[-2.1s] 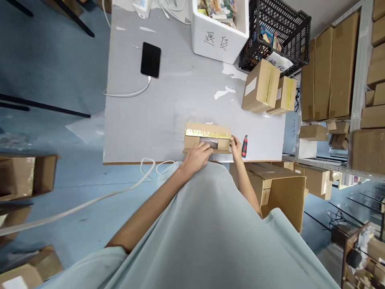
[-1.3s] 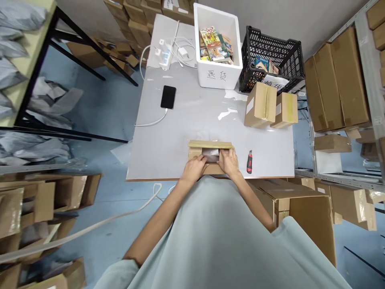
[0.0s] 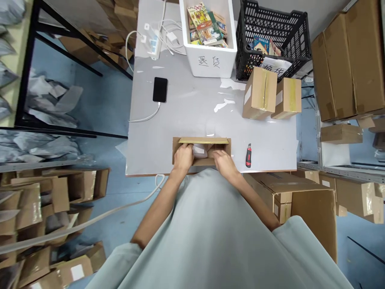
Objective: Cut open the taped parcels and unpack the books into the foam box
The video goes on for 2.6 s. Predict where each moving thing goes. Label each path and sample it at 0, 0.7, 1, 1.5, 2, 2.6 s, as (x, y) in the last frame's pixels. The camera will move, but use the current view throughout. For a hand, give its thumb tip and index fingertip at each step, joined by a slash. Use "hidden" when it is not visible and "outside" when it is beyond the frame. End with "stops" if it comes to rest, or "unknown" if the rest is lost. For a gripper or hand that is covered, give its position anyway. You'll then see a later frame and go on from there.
small peach-colored book: hidden (203, 151) (214, 158) (210, 151) (184, 144) (198, 134)
left hand: (188, 151)/(194, 147) (188, 147)/(189, 141) (195, 154)/(201, 150) (195, 153)/(204, 153) (173, 152)/(181, 151) (186, 134)/(186, 127)
right hand: (217, 158)/(209, 157) (209, 150)/(208, 148) (221, 164)/(220, 166) (206, 170)/(216, 171) (212, 150)/(206, 147) (217, 147)/(219, 144)

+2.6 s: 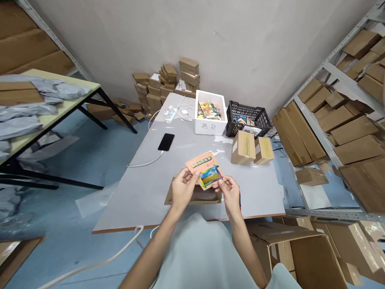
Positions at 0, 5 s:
small peach-colored book: (205, 170) (214, 169)
left hand: (200, 169)/(196, 167) (218, 185)/(223, 180)
right hand: (219, 178)/(218, 179) (204, 179)/(199, 177)

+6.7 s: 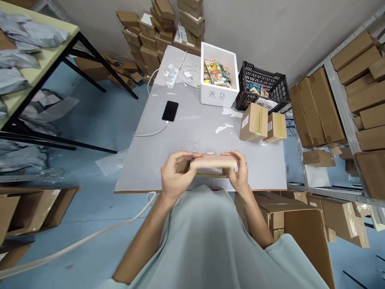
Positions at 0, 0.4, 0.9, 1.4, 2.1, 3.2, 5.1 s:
flat cardboard parcel with yellow tape: (209, 173) (209, 173) (209, 173) (209, 173) (209, 173) (180, 185) hidden
small peach-colored book: (214, 162) (213, 158) (216, 152) (225, 150) (229, 75) hidden hidden
left hand: (199, 161)/(195, 156) (202, 160)/(201, 157) (214, 163)/(217, 161) (226, 168)/(230, 159) (210, 87)/(208, 79) (148, 190)/(158, 186) unknown
right hand: (226, 162)/(227, 152) (225, 163)/(222, 162) (226, 157)/(222, 159) (220, 161)/(214, 159) (235, 94)/(239, 91) (215, 174)/(210, 173) unknown

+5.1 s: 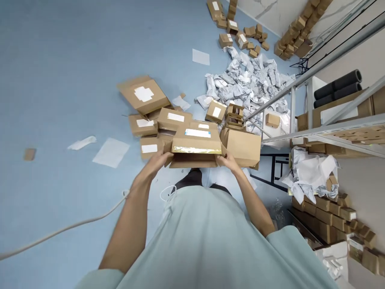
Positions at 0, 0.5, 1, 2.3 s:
flat cardboard parcel with yellow tape: (196, 145) (201, 122) (208, 125) hidden
left hand: (171, 151)/(174, 148) (180, 135)/(183, 131) (191, 141)/(192, 140) outside
right hand: (216, 154)/(216, 152) (211, 136)/(216, 135) (209, 138)/(209, 140) outside

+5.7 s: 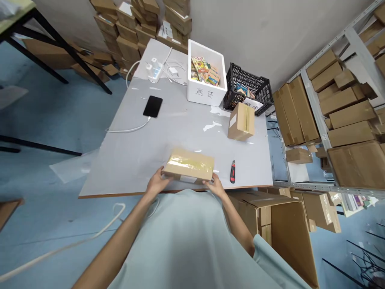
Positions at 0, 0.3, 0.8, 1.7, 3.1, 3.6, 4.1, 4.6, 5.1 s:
flat cardboard parcel with yellow tape: (189, 166) (203, 162) (201, 166) (204, 169) (215, 166) (199, 161) (196, 162) (218, 157) (206, 155)
left hand: (173, 175)/(166, 165) (181, 170)/(173, 163) (174, 181)/(171, 173) (180, 169)/(180, 166) (204, 160)/(200, 163) unknown
right hand: (201, 181)/(205, 173) (215, 166)/(213, 166) (217, 178)/(214, 178) unknown

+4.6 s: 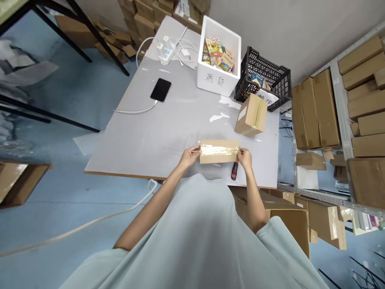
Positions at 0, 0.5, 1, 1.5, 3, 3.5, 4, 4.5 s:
flat cardboard parcel with yellow tape: (219, 152) (208, 148) (209, 145) (211, 147) (209, 150) (209, 150) (205, 152) (204, 149)
thick cardboard parcel with yellow tape: (251, 116) (251, 116) (251, 116) (251, 116) (266, 127) (274, 129) (271, 126) (271, 126)
red and black utility knife: (235, 170) (235, 170) (235, 170) (235, 170) (235, 170) (235, 170) (231, 165) (231, 159)
left hand: (202, 150)/(201, 146) (185, 162)/(185, 154) unknown
right hand: (239, 151)/(237, 150) (222, 167)/(222, 167) (217, 162)/(218, 159) (226, 147)/(225, 145) (252, 136)/(266, 138) (258, 138)/(267, 135) (231, 158)/(231, 160) (234, 152)/(233, 154)

